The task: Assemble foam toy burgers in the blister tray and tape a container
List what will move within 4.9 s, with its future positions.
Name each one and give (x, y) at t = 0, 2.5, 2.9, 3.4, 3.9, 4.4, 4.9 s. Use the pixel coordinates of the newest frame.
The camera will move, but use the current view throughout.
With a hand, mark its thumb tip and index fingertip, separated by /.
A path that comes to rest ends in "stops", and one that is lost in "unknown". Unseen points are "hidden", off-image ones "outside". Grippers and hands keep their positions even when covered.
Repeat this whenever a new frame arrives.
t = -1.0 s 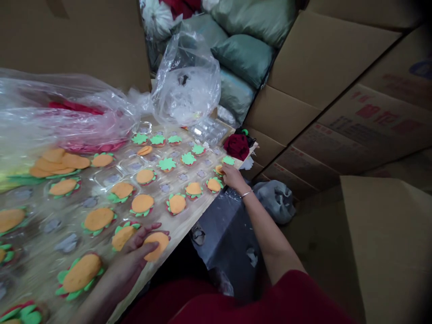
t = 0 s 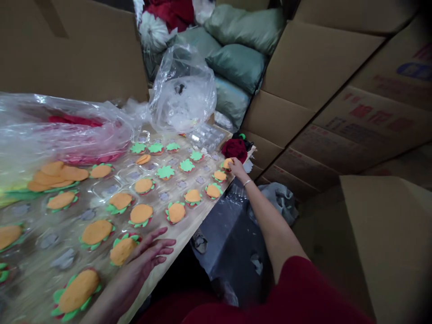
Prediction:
orange foam disc: hidden outside (95, 207) (127, 210) (160, 173) (159, 167) (159, 167)
orange foam disc: hidden hidden hidden hidden (123, 203) (152, 179) (187, 166)
orange foam disc: hidden hidden hidden hidden (114, 210) (136, 199) (141, 198)
left hand: (163, 241)/(166, 230) outside (100, 204)/(101, 194) unknown
right hand: (230, 162)/(230, 161) (162, 192)/(161, 189) (102, 217)/(100, 202) (131, 213)/(130, 209) (164, 172)/(162, 167) (153, 181)/(150, 185) (190, 165)/(190, 162)

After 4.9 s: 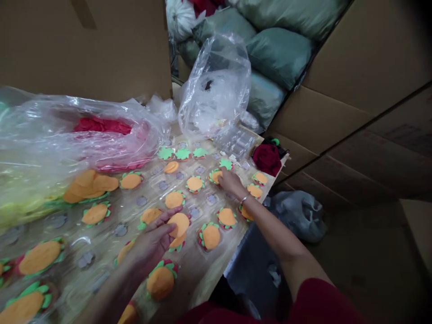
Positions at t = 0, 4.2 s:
left hand: (179, 225)/(180, 209) outside
right hand: (221, 176)/(220, 172) (191, 199)/(192, 196)

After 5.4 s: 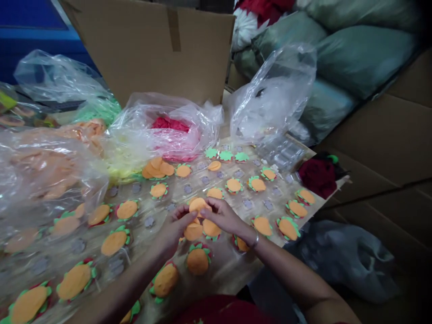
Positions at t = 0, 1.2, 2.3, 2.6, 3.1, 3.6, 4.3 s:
orange foam disc: (200, 207) (240, 154) stops
orange foam disc: hidden (189, 212) (205, 195) (207, 206) (222, 154) (224, 154) (226, 156)
orange foam disc: hidden hidden (200, 201) (195, 196) (192, 205) (196, 199) (207, 152)
left hand: (200, 213)/(197, 213) (192, 201)/(191, 199) (198, 197)/(195, 194) (188, 196)/(188, 194) (187, 197)/(188, 194) (194, 197)/(191, 192) (188, 196)/(184, 195)
right hand: (198, 213)/(198, 212) (242, 154)/(242, 149) (208, 193)/(210, 192) (210, 206)/(208, 205) (224, 153)/(223, 152) (216, 159)/(215, 159) (211, 151)/(209, 150)

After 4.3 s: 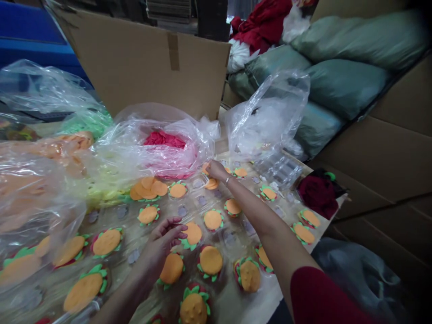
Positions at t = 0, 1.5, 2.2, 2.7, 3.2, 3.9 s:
small clear plastic container: hidden hidden (264, 194) (272, 192) (314, 253) hidden
left hand: (184, 226)/(180, 221) (175, 239)/(169, 241) (85, 273)/(126, 257) (120, 255)/(164, 239) (185, 242)/(198, 232) outside
right hand: (209, 168)/(208, 166) (272, 177)/(267, 180) unknown

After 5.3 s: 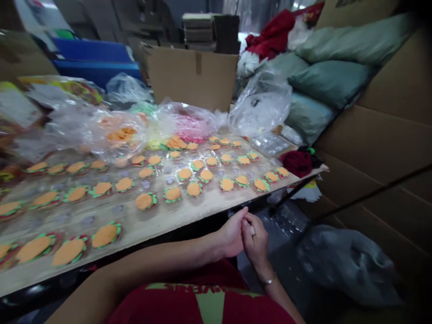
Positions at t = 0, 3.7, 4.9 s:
small clear plastic container: (248, 227) (143, 261) (127, 290)
left hand: (245, 211)/(256, 225) (149, 253)/(164, 243) unknown
right hand: (244, 225)/(240, 219) (151, 259)/(147, 258) (140, 284)/(140, 288)

